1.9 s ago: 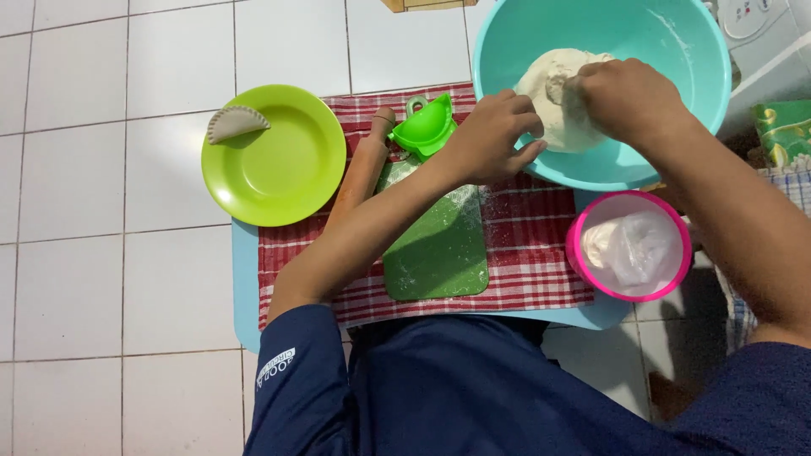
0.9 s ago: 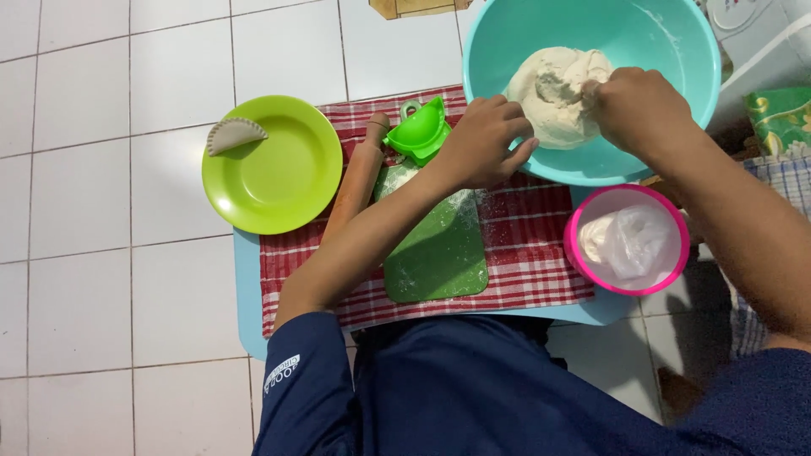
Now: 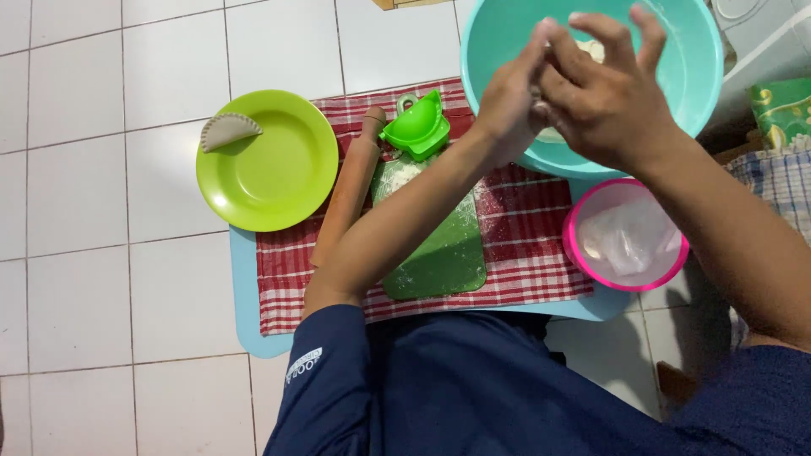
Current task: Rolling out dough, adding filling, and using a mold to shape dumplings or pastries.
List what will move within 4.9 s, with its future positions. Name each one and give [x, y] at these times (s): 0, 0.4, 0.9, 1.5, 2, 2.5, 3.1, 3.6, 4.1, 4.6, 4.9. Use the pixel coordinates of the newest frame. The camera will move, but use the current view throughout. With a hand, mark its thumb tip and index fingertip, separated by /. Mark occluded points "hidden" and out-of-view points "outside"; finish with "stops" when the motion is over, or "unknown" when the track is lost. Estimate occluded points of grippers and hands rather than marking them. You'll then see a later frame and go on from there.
left hand: [546, 24]/[585, 53] [545, 39]/[563, 61] [552, 33]/[573, 56] [560, 60]/[571, 49] [563, 54]/[581, 86] [558, 50]/[590, 60] [580, 72]/[595, 77] [580, 79]/[605, 70] [568, 41]/[596, 60] [568, 76]/[586, 59] [573, 64]/[589, 67]
right hand: [535, 98]/[543, 74] [590, 57]/[600, 46] [554, 86]/[551, 90] [601, 124]/[607, 81] [609, 101]/[610, 76] [605, 86]/[611, 80] [611, 107]/[624, 110] [668, 75]/[656, 79] [560, 88]/[565, 94] [599, 140]/[613, 111] [600, 126]/[618, 119]

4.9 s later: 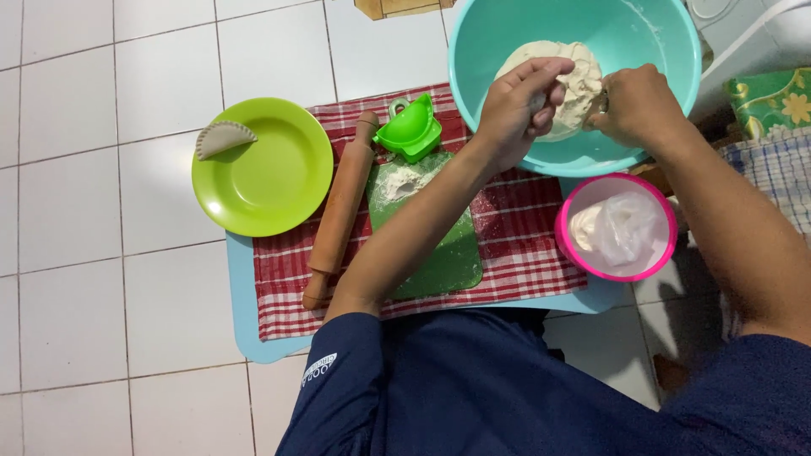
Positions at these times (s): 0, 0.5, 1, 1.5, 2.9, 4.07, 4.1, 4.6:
left hand: [559, 65]/[574, 67] [560, 67]/[570, 89] [561, 67]/[564, 96] [571, 77]/[566, 98] [545, 56]/[562, 63] [557, 69]/[580, 72] [551, 65]/[578, 69] [549, 62]/[562, 94]
right hand: [588, 126]/[604, 119] [626, 116]/[626, 122] [609, 97]/[605, 91] [587, 89]/[601, 98] [548, 95]/[562, 54] [586, 32]/[591, 63] [586, 31]/[592, 62] [584, 45]/[582, 66]

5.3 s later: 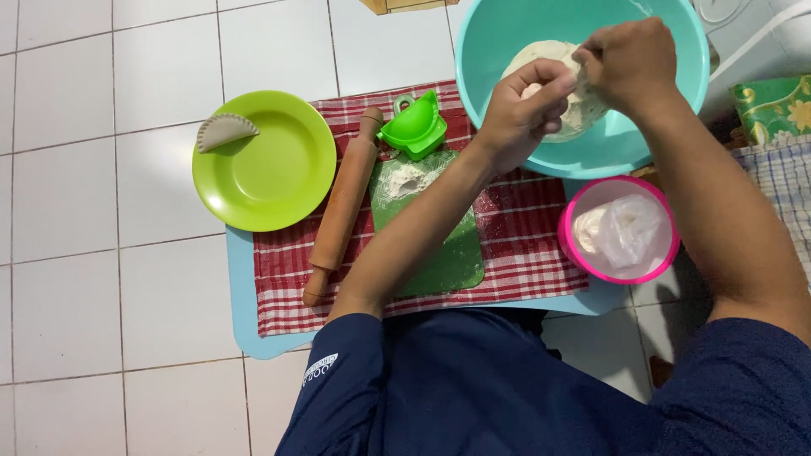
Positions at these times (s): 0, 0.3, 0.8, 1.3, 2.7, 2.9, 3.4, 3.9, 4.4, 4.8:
left hand: [569, 78]/[565, 83] [579, 91]/[584, 63] [547, 55]/[567, 83] [546, 63]/[561, 84] [529, 56]/[543, 80] [530, 54]/[546, 79] [534, 56]/[548, 79] [543, 67]/[556, 75] stops
right hand: [577, 52]/[584, 47] [583, 69]/[593, 71] [586, 70]/[584, 69] [571, 62]/[599, 82] [567, 100]/[565, 97] [571, 108]/[574, 117] [572, 112]/[577, 128] [571, 110]/[566, 112] [576, 112]/[580, 123] [579, 92]/[586, 87]

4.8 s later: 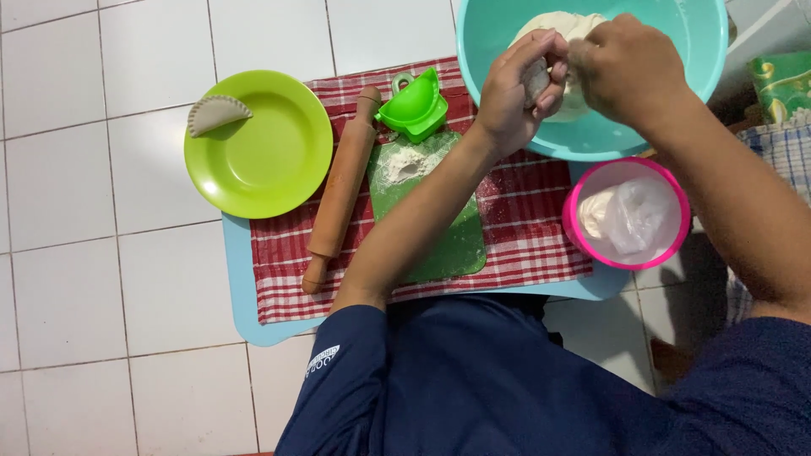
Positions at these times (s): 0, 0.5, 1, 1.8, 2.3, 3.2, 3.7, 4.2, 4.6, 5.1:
left hand: [547, 34]/[563, 50] [551, 34]/[565, 50] [552, 32]/[565, 50] [557, 38]/[567, 52] [559, 38]/[570, 46] [526, 15]/[536, 77] [520, 14]/[559, 54] [554, 27]/[576, 17] [550, 37]/[555, 22] [557, 31]/[570, 34]
right hand: [585, 66]/[593, 61] [581, 69]/[589, 69] [587, 81]/[590, 80] [588, 65]/[594, 62] [600, 44]/[616, 27] [601, 21]/[589, 20] [617, 46]/[600, 36] [593, 26]/[632, 55] [598, 41]/[593, 17] [583, 26]/[591, 16]

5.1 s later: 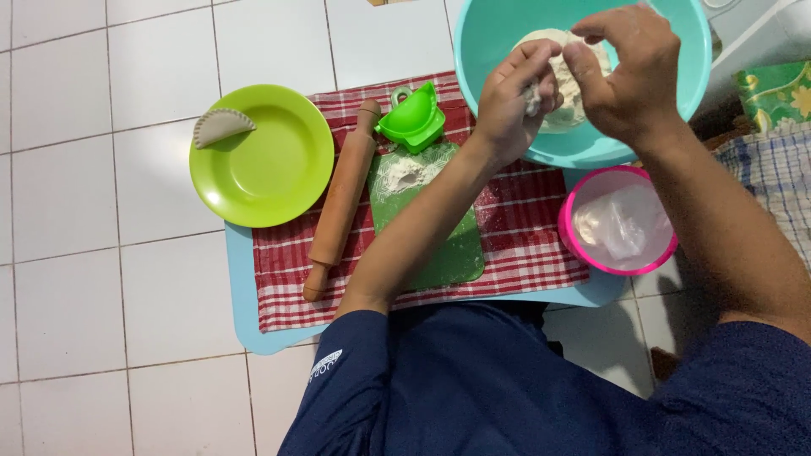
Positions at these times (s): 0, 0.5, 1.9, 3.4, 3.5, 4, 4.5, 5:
left hand: [546, 48]/[558, 51] [557, 43]/[570, 35] [552, 14]/[554, 65] [559, 54]/[562, 87] [560, 48]/[561, 81] [549, 47]/[549, 50] [525, 25]/[538, 65] [546, 43]/[558, 38]
right hand: [570, 44]/[578, 35] [571, 52]/[568, 24] [535, 123]/[546, 1] [562, 72]/[588, 72] [595, 70]/[593, 75] [604, 25]/[611, 29] [530, 100]/[532, 80] [574, 59]/[564, 57]

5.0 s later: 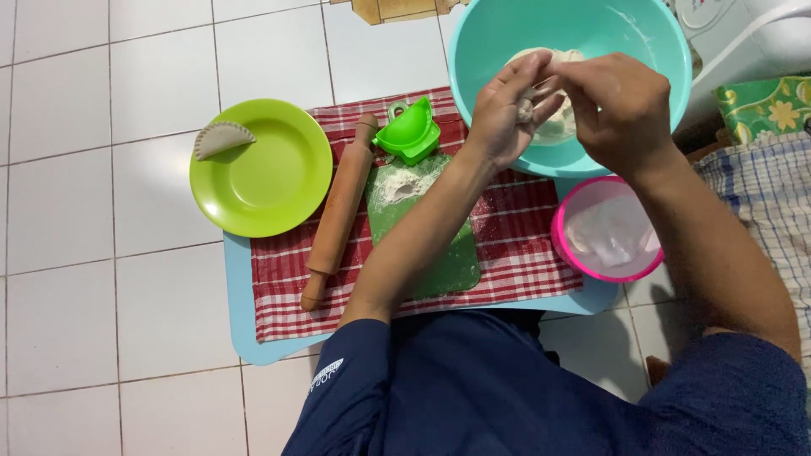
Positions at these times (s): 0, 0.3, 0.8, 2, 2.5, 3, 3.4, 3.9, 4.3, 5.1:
small lump of pale dough: [525, 109] [523, 106] [517, 108] [513, 112] [511, 115] [509, 115] [512, 115] [514, 110] [524, 103] [513, 110]
left hand: [536, 61]/[548, 56] [522, 56]/[538, 75] [523, 61]/[534, 78] [526, 66]/[537, 80] [518, 71]/[532, 89] [519, 72]/[532, 88] [511, 73]/[537, 83] [521, 64]/[537, 76] [522, 57]/[546, 66] [521, 62]/[534, 76]
right hand: [563, 75]/[554, 73] [555, 75]/[573, 46] [546, 91]/[568, 46] unknown

